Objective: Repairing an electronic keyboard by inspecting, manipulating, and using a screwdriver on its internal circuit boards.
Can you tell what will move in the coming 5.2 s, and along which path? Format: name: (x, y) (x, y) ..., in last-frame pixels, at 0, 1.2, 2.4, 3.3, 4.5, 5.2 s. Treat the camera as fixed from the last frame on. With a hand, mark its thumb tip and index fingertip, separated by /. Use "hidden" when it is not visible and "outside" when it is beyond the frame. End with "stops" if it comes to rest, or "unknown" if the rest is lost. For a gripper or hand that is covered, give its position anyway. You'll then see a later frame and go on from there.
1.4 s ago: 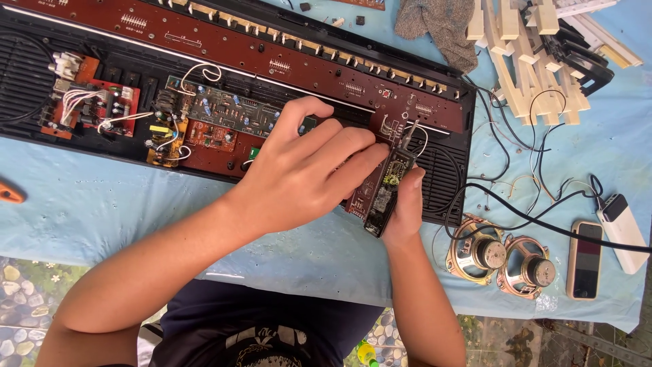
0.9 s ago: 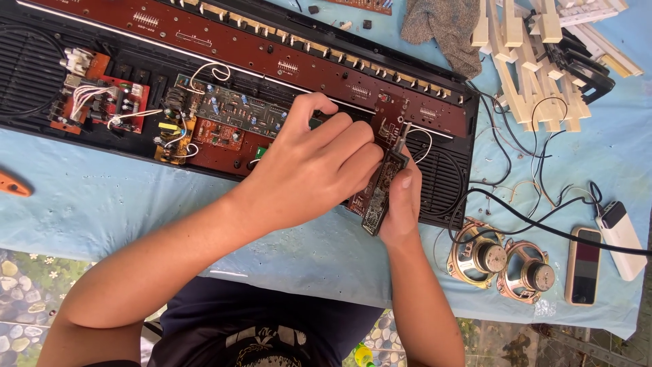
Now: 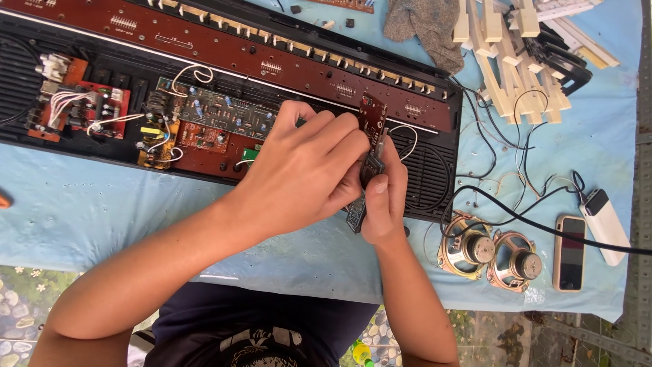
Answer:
right hand: (380, 178)/(364, 129) (376, 179)/(361, 132) (386, 171)/(359, 123) (397, 176)/(368, 140) (378, 178)/(353, 141) (380, 173)/(357, 133)

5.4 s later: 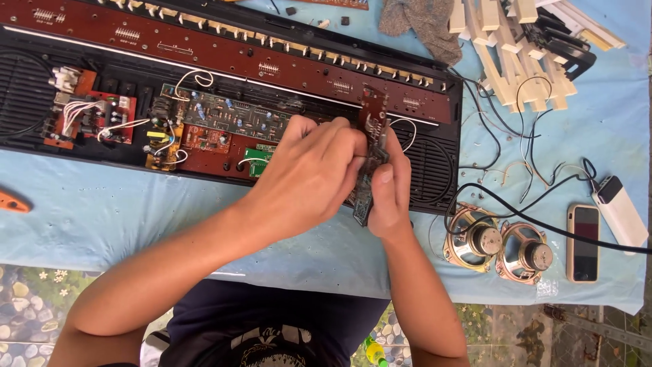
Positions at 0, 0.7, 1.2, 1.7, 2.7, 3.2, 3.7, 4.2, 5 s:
brown circuit board with black module: (371, 160) (368, 161) (372, 168) (365, 168) (372, 171) (373, 169) (388, 170) (377, 158) (368, 154)
left hand: (354, 160)/(355, 152) (340, 151)/(347, 139) (343, 155)/(350, 147) (348, 160)/(347, 158) (354, 163)/(343, 159) (354, 161)/(342, 161) (366, 167)/(366, 154) (357, 148)/(356, 145) (349, 157)/(348, 152)
right hand: (384, 169)/(367, 117) (383, 170)/(384, 133) (396, 167)/(369, 134) (380, 177)/(358, 133) (392, 169)/(359, 134) (398, 166)/(361, 136) (423, 161)/(386, 135) (392, 171)/(371, 119) (374, 172)/(353, 139)

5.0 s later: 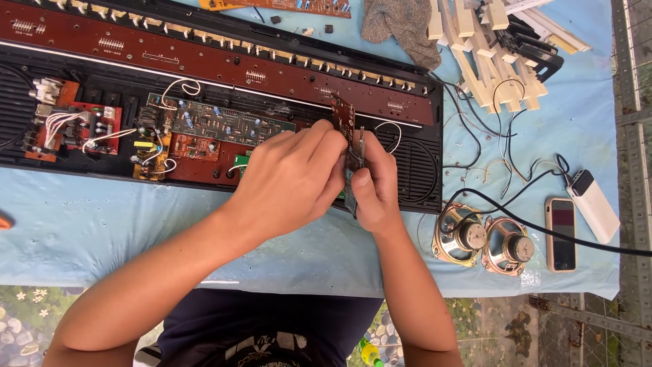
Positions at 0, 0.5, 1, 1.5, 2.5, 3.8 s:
brown circuit board with black module: (351, 155) (349, 160) (347, 161) (345, 161) (371, 169) (365, 175)
left hand: (333, 158)/(331, 154) (333, 157)/(329, 155) (329, 161)/(323, 156) (323, 152)/(326, 160) (291, 100)/(288, 100) (337, 165)/(344, 150)
right hand: (357, 172)/(337, 141) (357, 174)/(334, 146) (361, 164)/(330, 131) (371, 157)/(322, 148) (414, 166)/(341, 151) (397, 177)/(357, 139)

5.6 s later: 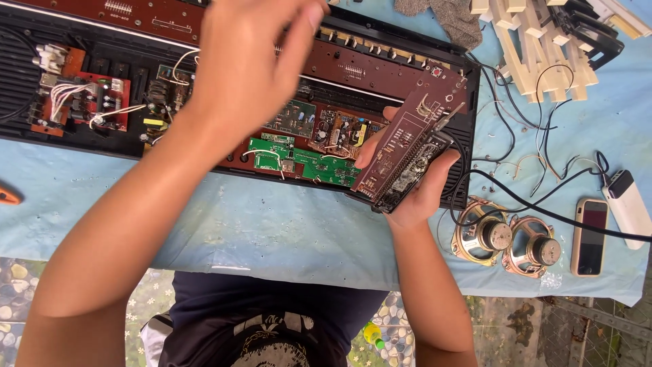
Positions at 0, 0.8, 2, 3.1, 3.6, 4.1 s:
brown circuit board with black module: (406, 150) (388, 160) (386, 158) (375, 148) (371, 157) (366, 154)
right hand: (455, 156)/(388, 109) (421, 165)/(385, 117) (419, 154)/(389, 124) (394, 163)/(372, 110) (389, 162)/(356, 127) (389, 157)/(361, 130)

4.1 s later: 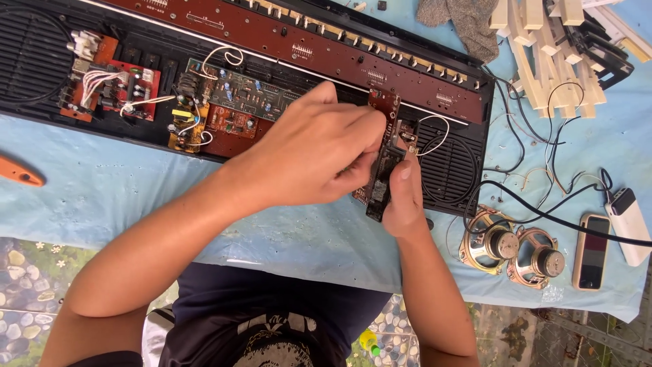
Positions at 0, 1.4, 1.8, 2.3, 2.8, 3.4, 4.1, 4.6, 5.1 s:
left hand: (363, 151)/(361, 150) (369, 150)/(360, 144) (362, 145)/(360, 144) (370, 145)/(367, 146) (363, 142)/(363, 143) (363, 141)/(364, 144) (359, 141)/(362, 140) (356, 139)/(361, 138) (361, 142)/(367, 143)
right hand: (405, 162)/(376, 136) (417, 158)/(367, 143) (411, 160)/(386, 146) (415, 157)/(389, 139) (413, 163)/(386, 145) (416, 162)/(390, 140) (409, 157)/(381, 141) (403, 157)/(376, 130) (405, 155)/(374, 120)

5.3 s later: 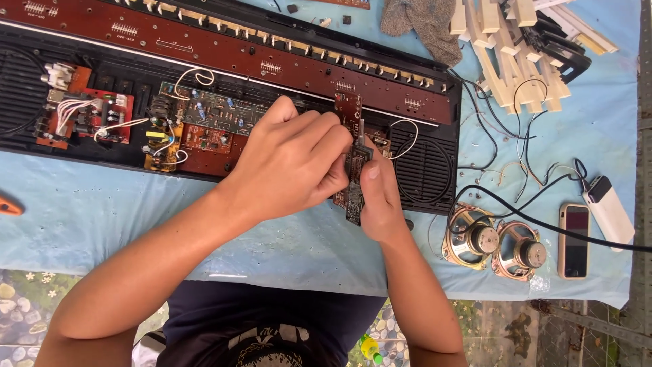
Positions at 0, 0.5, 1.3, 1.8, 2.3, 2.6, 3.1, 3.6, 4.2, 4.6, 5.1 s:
brown circuit board with black module: (354, 162) (356, 162) (355, 164) (356, 164) (352, 163) (390, 157) (392, 166) (381, 167) (380, 167) (371, 172) (362, 178)
left hand: (332, 146)/(333, 149) (332, 149)/(334, 151) (332, 149)/(330, 151) (331, 147)/(330, 150) (323, 140)/(323, 141) (342, 157)/(339, 162) (353, 166)/(352, 163) (301, 104)/(311, 115) (320, 40)/(320, 61) (349, 169)/(354, 144) (351, 182)/(343, 157)
right hand: (369, 163)/(336, 140) (376, 157)/(352, 122) (382, 164)/(357, 151) (384, 160)/(355, 144) (383, 158)/(347, 145) (433, 153)/(369, 137) (437, 167)/(378, 149) (424, 166)/(360, 145) (425, 168)/(351, 141) (414, 185)/(373, 158) (402, 189)/(336, 161)

